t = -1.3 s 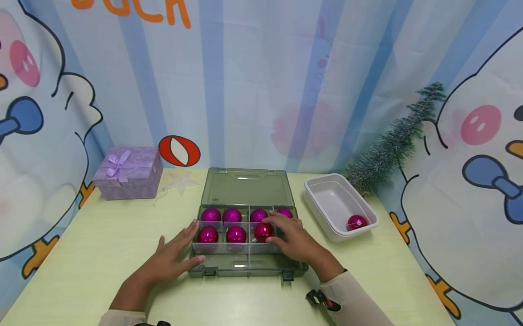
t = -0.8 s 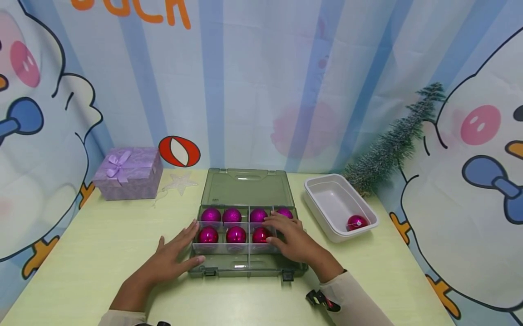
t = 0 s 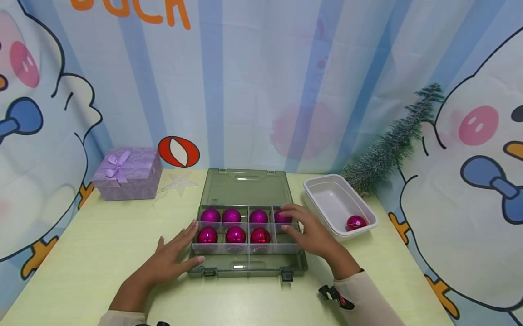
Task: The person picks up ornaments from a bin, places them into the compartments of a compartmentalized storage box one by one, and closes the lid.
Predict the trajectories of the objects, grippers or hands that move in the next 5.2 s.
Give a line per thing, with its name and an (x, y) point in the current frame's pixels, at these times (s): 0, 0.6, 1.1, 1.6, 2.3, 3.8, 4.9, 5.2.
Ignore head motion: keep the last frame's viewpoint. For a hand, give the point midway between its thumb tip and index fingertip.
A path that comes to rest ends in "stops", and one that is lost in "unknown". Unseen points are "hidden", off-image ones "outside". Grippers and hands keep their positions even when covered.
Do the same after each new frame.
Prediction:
shiny magenta ball ornament: (355, 224) (355, 224) hidden hidden (338, 223) (337, 218) (336, 201) (327, 201)
right hand: (279, 217) (310, 206) (329, 202) (330, 203) (330, 206) (328, 212) (331, 194) (321, 196)

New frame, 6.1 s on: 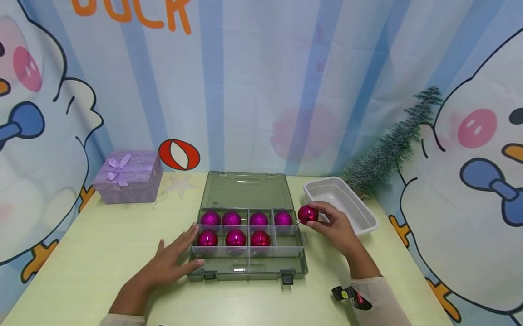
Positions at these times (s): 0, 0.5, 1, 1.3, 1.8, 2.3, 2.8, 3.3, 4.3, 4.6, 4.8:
shiny magenta ball ornament: (308, 215) (293, 228) (291, 234) (289, 236) (285, 239) stops
right hand: (303, 211) (289, 222) (286, 227) (285, 230) (286, 229) (288, 222) (291, 210) (291, 204) stops

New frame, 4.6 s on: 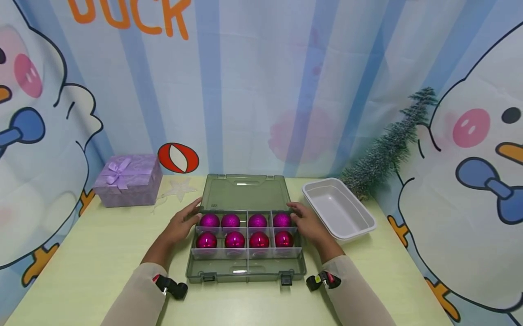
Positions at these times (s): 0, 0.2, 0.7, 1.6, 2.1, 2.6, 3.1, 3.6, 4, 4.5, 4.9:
translucent green storage box with hinged lid: (246, 227) (246, 227) (246, 219) (246, 216) (247, 214) (247, 216) (247, 224) (247, 236) stops
left hand: (206, 202) (205, 202) (205, 200) (204, 199) (209, 194) (208, 195) (206, 192) (203, 208) (201, 216) (200, 228) (200, 240)
right hand: (287, 205) (287, 205) (289, 201) (289, 199) (290, 193) (289, 196) (293, 193) (299, 202) (298, 213) (298, 229) (294, 236)

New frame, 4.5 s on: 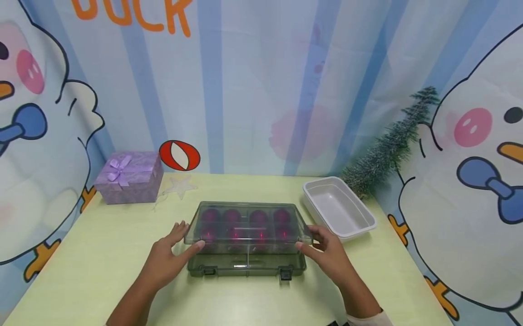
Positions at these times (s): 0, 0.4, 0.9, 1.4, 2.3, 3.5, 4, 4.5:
left hand: (201, 226) (201, 237) (202, 241) (201, 239) (229, 238) (274, 255) stops
right hand: (299, 227) (295, 234) (293, 239) (293, 237) (288, 244) (285, 253) (285, 249) (287, 243)

